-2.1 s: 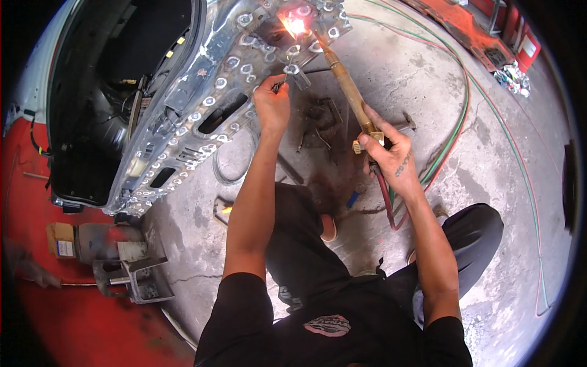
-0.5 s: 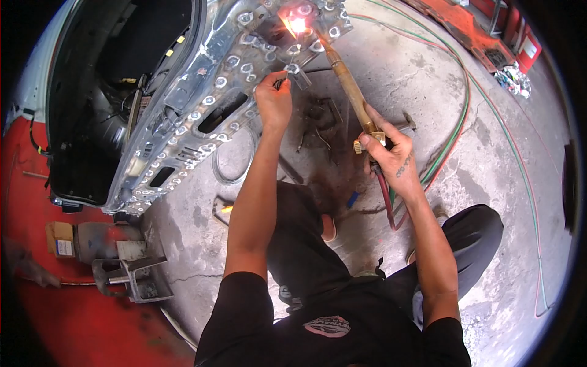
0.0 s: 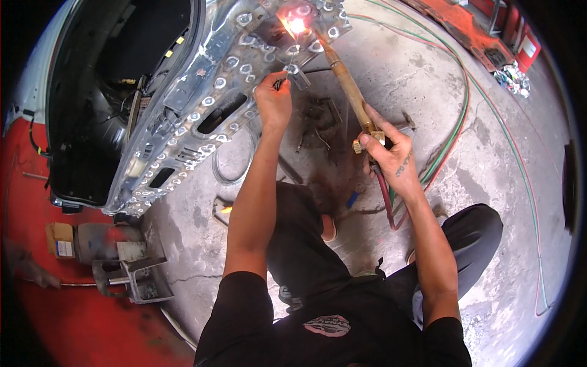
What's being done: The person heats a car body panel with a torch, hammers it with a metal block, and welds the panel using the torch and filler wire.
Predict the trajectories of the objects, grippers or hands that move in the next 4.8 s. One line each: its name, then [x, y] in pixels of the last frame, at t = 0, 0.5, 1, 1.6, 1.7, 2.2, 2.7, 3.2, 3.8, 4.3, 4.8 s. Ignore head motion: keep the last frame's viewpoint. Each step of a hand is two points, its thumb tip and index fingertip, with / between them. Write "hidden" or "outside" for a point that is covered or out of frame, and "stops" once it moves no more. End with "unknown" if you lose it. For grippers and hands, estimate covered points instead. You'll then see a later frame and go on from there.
bundle of filler wire: [281, 82] [282, 86] [291, 119] [277, 135] [270, 131] [279, 117] [282, 97] [284, 95] [284, 91] stops
left hand: [286, 81]/[285, 74] [291, 88]/[291, 83] [298, 125]/[296, 104] [289, 144]/[282, 135] [284, 138]/[280, 134] [278, 127]/[277, 111] [272, 111]/[274, 93] [274, 108]/[275, 92] [276, 102]/[276, 88] [279, 100]/[277, 89] [280, 99]/[278, 87]

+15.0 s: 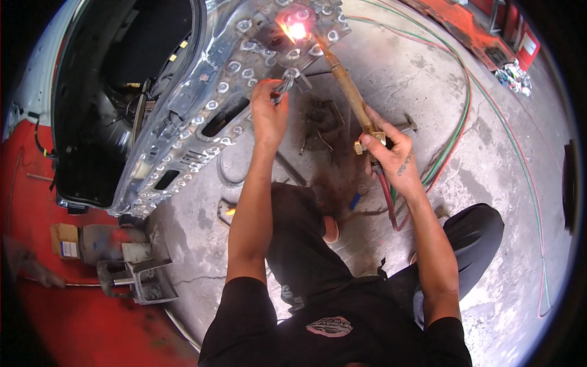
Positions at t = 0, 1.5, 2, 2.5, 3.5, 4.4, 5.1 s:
brass gas welding torch: [352, 95] hidden [351, 96] [351, 96] [494, 140] [486, 122] [479, 118]
bundle of filler wire: [283, 87] [283, 87] [282, 87] [282, 86] [386, 181] [388, 200] [388, 200]
flat metal hammering bar: hidden hidden hidden hidden [369, 136] [359, 131] [312, 46]
left hand: [283, 93]/[279, 81] [284, 94]/[279, 82] [283, 93]/[278, 82] [282, 92]/[278, 81] [380, 191]/[380, 177] [356, 160]/[349, 155] [311, 74]/[306, 78]

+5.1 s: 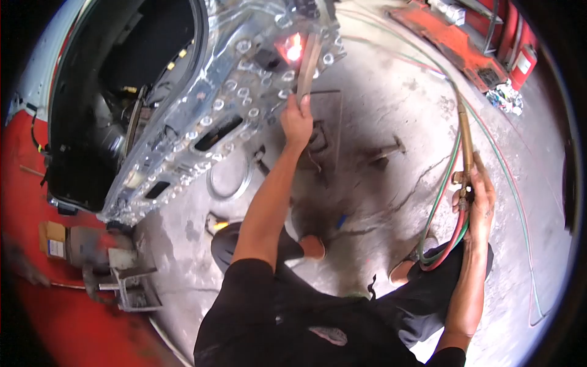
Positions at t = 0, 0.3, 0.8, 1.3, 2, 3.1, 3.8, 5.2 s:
brass gas welding torch: [466, 147] [475, 142] [473, 134] [471, 132] [468, 125] [474, 138] [471, 131] [461, 124]
flat metal hammering bar: [308, 69] [306, 74] [304, 74] [292, 91] [263, 109] [270, 139] [274, 115] [301, 79]
left hand: [305, 98]/[300, 100] [311, 105]/[310, 108] [313, 102]/[319, 109] [282, 120]/[274, 122] [248, 133]/[237, 134] [260, 163]/[256, 171] [257, 137]/[248, 139] [304, 109]/[303, 118]

